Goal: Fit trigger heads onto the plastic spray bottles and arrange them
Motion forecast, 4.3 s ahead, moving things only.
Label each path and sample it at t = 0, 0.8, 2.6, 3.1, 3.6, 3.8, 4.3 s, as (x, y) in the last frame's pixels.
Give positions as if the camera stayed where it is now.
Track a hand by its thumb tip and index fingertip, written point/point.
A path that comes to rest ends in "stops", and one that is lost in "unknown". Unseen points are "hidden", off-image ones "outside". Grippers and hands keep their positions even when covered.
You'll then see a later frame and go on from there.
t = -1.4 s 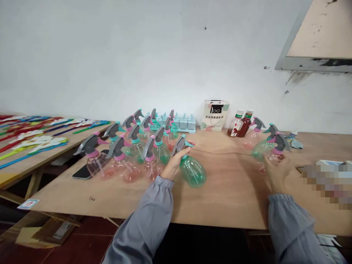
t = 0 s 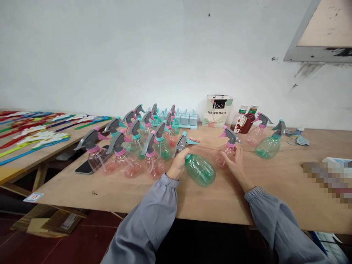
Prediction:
green spray bottle: (196, 165) (189, 158) (190, 121) stops
pink spray bottle: (227, 152) (227, 153) (214, 154) (195, 158) (201, 161) (202, 163) (199, 168)
green spray bottle: (270, 144) (270, 144) (270, 144) (270, 144) (246, 146) (228, 147) (226, 147)
left hand: (192, 151)/(192, 146) (190, 147)/(193, 141) (221, 154)/(210, 134) (205, 146)/(201, 139) (200, 145)/(200, 137) (197, 147)/(199, 141) (195, 148)/(197, 145)
right hand: (222, 152)/(230, 144) (222, 152)/(229, 144) (207, 164)/(214, 148) (262, 141)/(294, 140) (237, 150)/(246, 145) (221, 154)/(230, 144) (219, 154)/(229, 143)

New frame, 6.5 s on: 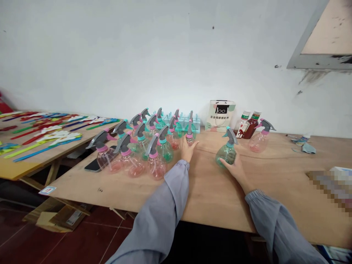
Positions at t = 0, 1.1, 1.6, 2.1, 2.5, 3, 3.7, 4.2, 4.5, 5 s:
pink spray bottle: (189, 141) (185, 131) stops
green spray bottle: (227, 153) (202, 163) (200, 163) (201, 169) (199, 170) (198, 170) (198, 171) (198, 167) (188, 160) (185, 155)
pink spray bottle: (260, 139) (259, 140) (245, 145) (227, 152) (227, 151) (227, 152) (227, 152) (226, 152) (225, 153) (222, 154)
left hand: (198, 140)/(188, 134) (205, 150)/(201, 142) (198, 149)/(201, 144) (196, 151)/(200, 145) (194, 151)/(197, 149) (196, 151)/(198, 149) (194, 150)/(196, 150) (195, 149)/(196, 149) (189, 147)/(192, 145) (190, 145)/(188, 141)
right hand: (220, 159)/(230, 149) (256, 138)/(277, 137) unknown

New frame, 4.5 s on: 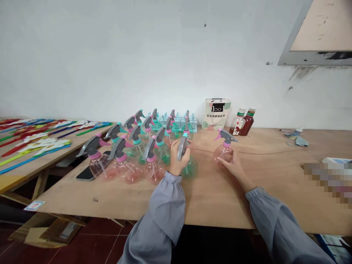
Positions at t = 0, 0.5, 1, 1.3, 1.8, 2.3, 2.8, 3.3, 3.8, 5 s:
green spray bottle: (188, 161) (184, 156) (184, 155) (186, 155) (186, 156) (186, 156) (186, 155) (186, 154) (186, 156) (187, 157)
pink spray bottle: (224, 151) (221, 153) (218, 152) (218, 154) (214, 154) (215, 154) (217, 158) (207, 163) hidden (209, 161)
left hand: (188, 147)/(190, 145) (188, 146)/(186, 141) (190, 153)/(185, 148) (190, 153)/(186, 148) stops

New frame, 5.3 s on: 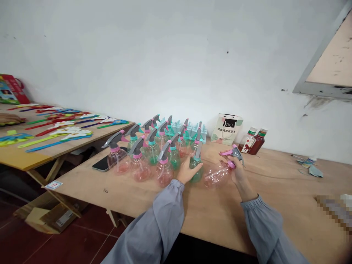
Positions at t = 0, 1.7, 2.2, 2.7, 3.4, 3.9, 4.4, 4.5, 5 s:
pink spray bottle: (197, 139) (197, 139) (197, 139) (197, 139) (201, 152) (199, 159) stops
green spray bottle: (196, 166) (200, 165) (211, 168) (219, 175) (238, 173) (233, 176) (231, 172) (231, 173) (227, 172)
pink spray bottle: (218, 172) hidden (269, 155) stops
left hand: (201, 164)/(197, 159) (201, 165)/(197, 160) (209, 178)/(204, 162) (208, 174)/(202, 162) (204, 155)/(198, 146) (202, 162)/(198, 153) stops

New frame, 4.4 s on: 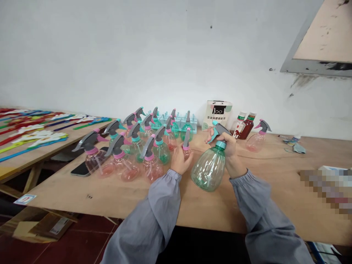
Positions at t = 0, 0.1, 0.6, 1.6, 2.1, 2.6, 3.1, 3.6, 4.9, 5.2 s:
green spray bottle: (186, 127) (186, 127) (186, 127) (186, 127) (186, 127) (186, 127) (186, 127) (189, 127) (186, 154) (185, 155)
pink spray bottle: (185, 151) (185, 151) (185, 151) (186, 152) (187, 151) (188, 152) (218, 169) (221, 168) (208, 159) (208, 159)
green spray bottle: (210, 165) (210, 166) (208, 165) (275, 160) (274, 153) (272, 148) stops
left hand: (191, 153)/(187, 144) (191, 153)/(187, 144) (191, 153)/(186, 144) (192, 153)/(187, 144) (191, 153)/(187, 145) (193, 155)/(189, 144) (211, 163)/(207, 156) (195, 128)/(187, 123) (191, 158)/(184, 147) (191, 158)/(185, 148)
right hand: (215, 137)/(212, 135) (214, 139)/(209, 135) (211, 140)/(206, 135) (273, 145)/(279, 146) unknown

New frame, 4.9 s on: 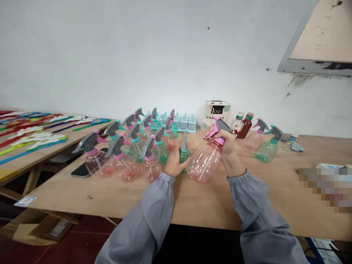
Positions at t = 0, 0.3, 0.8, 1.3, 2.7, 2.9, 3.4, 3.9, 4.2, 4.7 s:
green spray bottle: (184, 154) (184, 155) (184, 155) (184, 155) (185, 157) (184, 157) (185, 158) (185, 157) (193, 159) (201, 163)
pink spray bottle: (206, 158) (206, 159) (205, 158) (202, 156) (214, 160) (250, 165) (286, 163) stops
left hand: (190, 158)/(183, 148) (190, 158)/(184, 148) (190, 158)/(184, 148) (191, 158)/(185, 147) (190, 158)/(184, 147) (190, 158)/(184, 148) (189, 158)/(184, 148) (191, 160)/(184, 149) (196, 167)/(191, 152) (202, 174)/(199, 156)
right hand: (214, 136)/(210, 132) (213, 136)/(210, 132) (212, 136)/(209, 130) (210, 135)/(204, 126) (218, 139)/(216, 135) (253, 143)/(252, 139) (289, 144)/(292, 144) (296, 151)/(333, 152) (237, 154)/(242, 146) (195, 145)/(192, 142)

